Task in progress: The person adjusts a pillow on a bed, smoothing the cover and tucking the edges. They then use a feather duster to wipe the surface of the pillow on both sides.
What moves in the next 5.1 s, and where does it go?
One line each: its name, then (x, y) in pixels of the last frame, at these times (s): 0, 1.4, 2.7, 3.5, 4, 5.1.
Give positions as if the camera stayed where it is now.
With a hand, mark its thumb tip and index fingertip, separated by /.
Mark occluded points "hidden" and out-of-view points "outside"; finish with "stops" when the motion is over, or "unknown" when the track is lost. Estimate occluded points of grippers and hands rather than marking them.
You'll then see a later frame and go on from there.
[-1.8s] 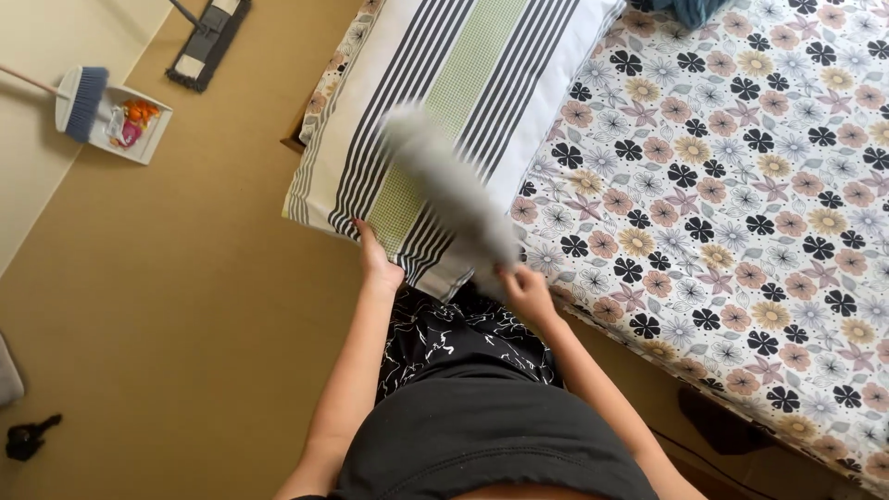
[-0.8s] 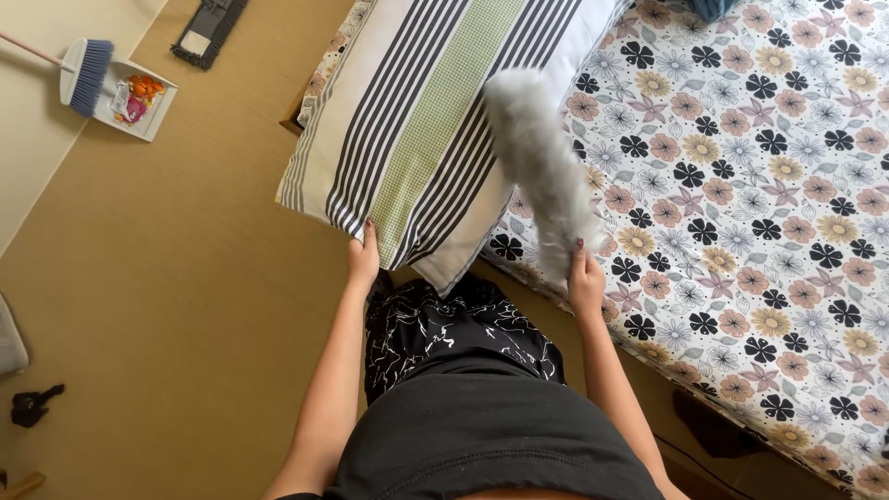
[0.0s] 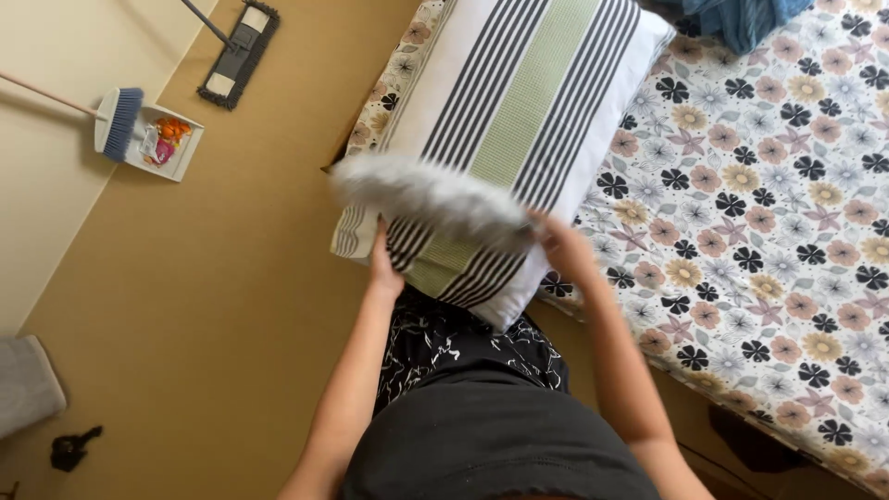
pillow with striped and blob-patterned cover: (514, 132) (488, 118) (512, 87) (491, 90) (468, 104) (466, 119)
gray feather duster: (442, 201) (611, 98) (418, 198) (630, 75) (552, 58) (657, 75)
left hand: (377, 223)/(396, 220) (381, 223)/(391, 228) (452, 206)/(468, 201) (384, 169)/(390, 163) (296, 127)/(306, 149) (317, 149)/(314, 161)
right hand: (541, 237)/(527, 210) (564, 184)/(580, 167) (522, 265)/(522, 232) (597, 182)/(588, 191) (566, 153)/(566, 154) (629, 162)/(630, 167)

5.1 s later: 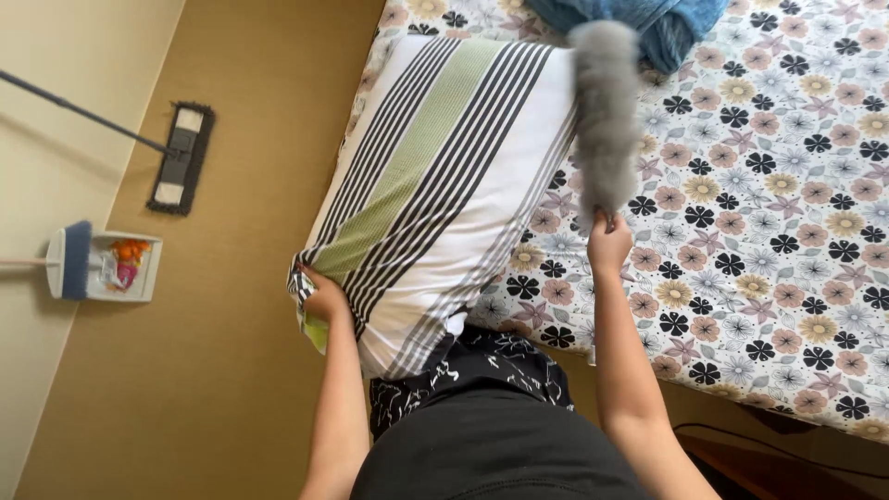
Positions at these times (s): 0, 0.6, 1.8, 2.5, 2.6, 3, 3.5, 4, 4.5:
pillow with striped and blob-patterned cover: (438, 194) (443, 194) (441, 197) (464, 182) (459, 188) (462, 183) (449, 191) (459, 197) (459, 195)
gray feather duster: (606, 125) (576, 186) (555, 111) (346, 291) (362, 208) (350, 252) (461, 109) (398, 159) (307, 367)
left hand: (304, 262)/(303, 270) (262, 323)/(286, 326) (352, 307)/(366, 301) (374, 310)/(384, 302) (373, 308)/(379, 303) (372, 304)/(384, 301) (365, 311)/(378, 306) (374, 336)/(386, 342) (366, 359)/(355, 346)
right hand: (601, 208)/(602, 209) (567, 226)/(569, 236) (589, 201)/(592, 167) (420, 278)/(403, 273) (460, 235)/(437, 219) (417, 279)/(409, 270) (461, 202)/(467, 188) (451, 258)/(451, 238) (401, 370)/(382, 352)

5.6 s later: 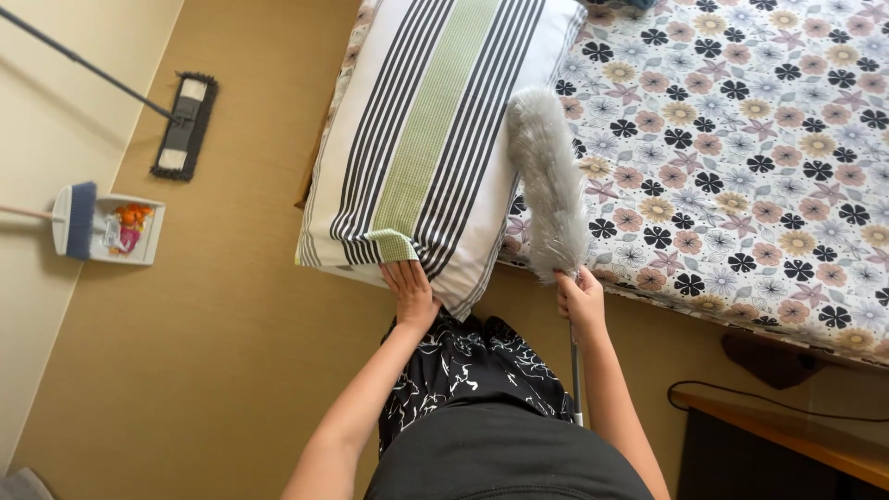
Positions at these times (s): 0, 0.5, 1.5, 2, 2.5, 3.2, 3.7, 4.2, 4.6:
pillow with striped and blob-patterned cover: (438, 132) (433, 123) (417, 83) outside outside (529, 84) (555, 94) (547, 92) (556, 95)
gray feather duster: (549, 187) (552, 155) (581, 121) (649, 66) outside (624, 34) (449, 94) (588, 27) (515, 46)
left hand: (438, 298)/(410, 257) (416, 274)/(417, 236) (409, 180)/(419, 155) (452, 28)/(448, 31) (433, 23)/(442, 42) (401, 150)/(416, 156) (417, 171)/(421, 173) (412, 184)/(417, 191) (414, 180)/(429, 185)
right hand: (558, 274)/(558, 270) (543, 229)/(549, 235) (554, 194)/(559, 202) (624, 144)/(630, 151) (702, 86)/(706, 87) (616, 115)/(617, 117) (490, 166)/(488, 158) (577, 114)/(587, 94) (569, 130)/(563, 137)

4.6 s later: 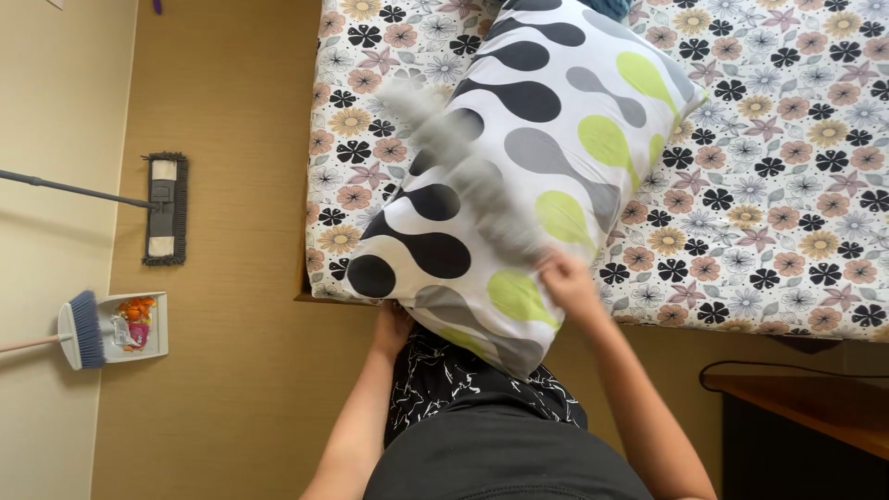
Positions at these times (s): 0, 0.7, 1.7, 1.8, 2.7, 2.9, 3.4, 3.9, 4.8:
pillow with striped and blob-patterned cover: (521, 174) (507, 157) (495, 182) (497, 182) (480, 186) (491, 167) (474, 167) (474, 152) (473, 166)
gray feather duster: (469, 178) (463, 331) (640, 179) (720, 208) (686, 135) (460, 246) (631, 66) (540, 61) (583, 38)
left hand: (386, 292)/(403, 287) (421, 315)/(424, 313) (389, 298)/(402, 315) (390, 301)/(399, 318) (387, 316)/(375, 320) (380, 278)/(345, 274) (415, 244)/(380, 229) (410, 238)/(378, 221) (407, 248)/(375, 232)
right hand: (543, 267)/(538, 272) (560, 323)/(536, 305) (666, 262)/(656, 268) (691, 248)/(676, 261) (669, 214)/(658, 213) (569, 276)/(561, 264) (622, 163)/(615, 156) (608, 114)/(602, 112) (595, 108)/(593, 105)

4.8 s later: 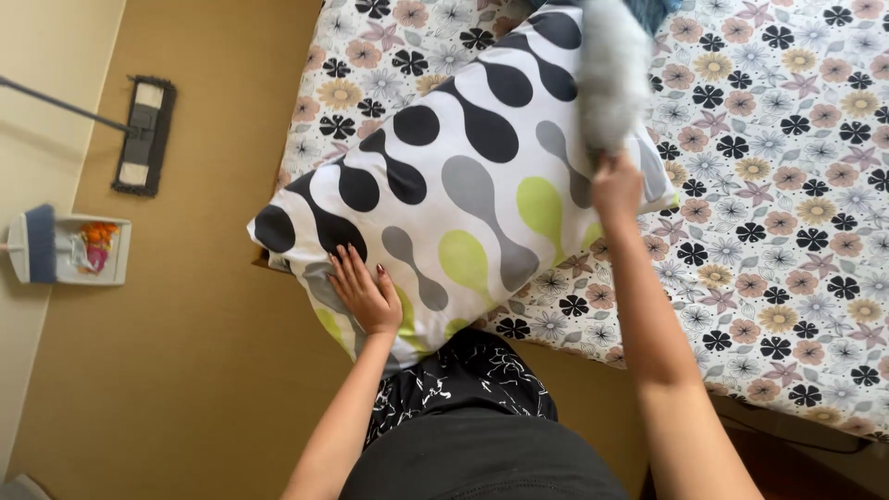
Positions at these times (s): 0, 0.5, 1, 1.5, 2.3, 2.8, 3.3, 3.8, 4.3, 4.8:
pillow with striped and blob-patterned cover: (465, 194) (492, 184) (477, 189) (465, 204) (450, 222) (455, 213) (475, 189) (485, 189) (480, 192) (485, 182)
gray feather duster: (613, 76) (370, 265) (533, 181) (427, 326) (421, 268) (300, 321) (329, 386) (448, 192) (406, 180) (332, 331)
left hand: (381, 269)/(349, 246) (403, 336)/(373, 319) (398, 356)/(374, 349) (379, 372)/(386, 371) (360, 385)/(375, 391) (363, 379)/(375, 394) (385, 375)/(388, 369) (396, 364)/(406, 372) (395, 364)/(408, 368) (394, 360)/(402, 362)
right hand: (608, 155)/(607, 150) (476, 301)/(460, 288) (550, 286)/(550, 275) (514, 373)/(513, 357) (467, 355)/(467, 339) (401, 391)/(393, 373) (399, 392)/(389, 375) (477, 289)/(470, 261) (449, 269)/(446, 241) (429, 368)/(409, 336)

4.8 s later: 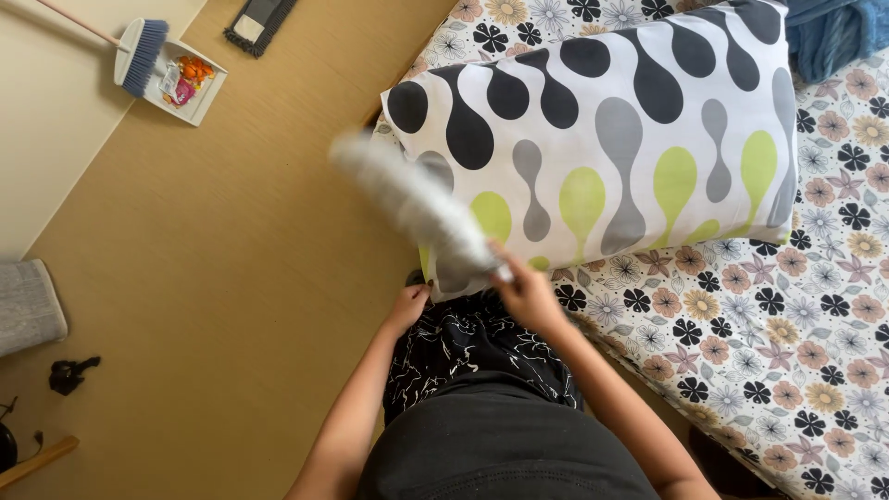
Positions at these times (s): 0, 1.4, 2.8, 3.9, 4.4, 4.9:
pillow with striped and blob-patterned cover: (590, 150) (542, 131) (573, 135) (581, 106) (581, 107) (592, 98)
gray feather duster: (420, 206) (376, 211) (545, 158) (496, 2) (671, 67) (669, 8)
left hand: (428, 285)/(432, 292) (381, 205)/(387, 204) (491, 192)/(475, 159) (486, 27)/(487, 14) (582, 55)/(595, 54) (587, 3)/(596, 1)
right hand: (494, 280)/(490, 241) (454, 273)/(451, 253) (614, 240)/(611, 225) (600, 156)/(624, 132) (596, 148)/(626, 124) (591, 149)/(620, 129)

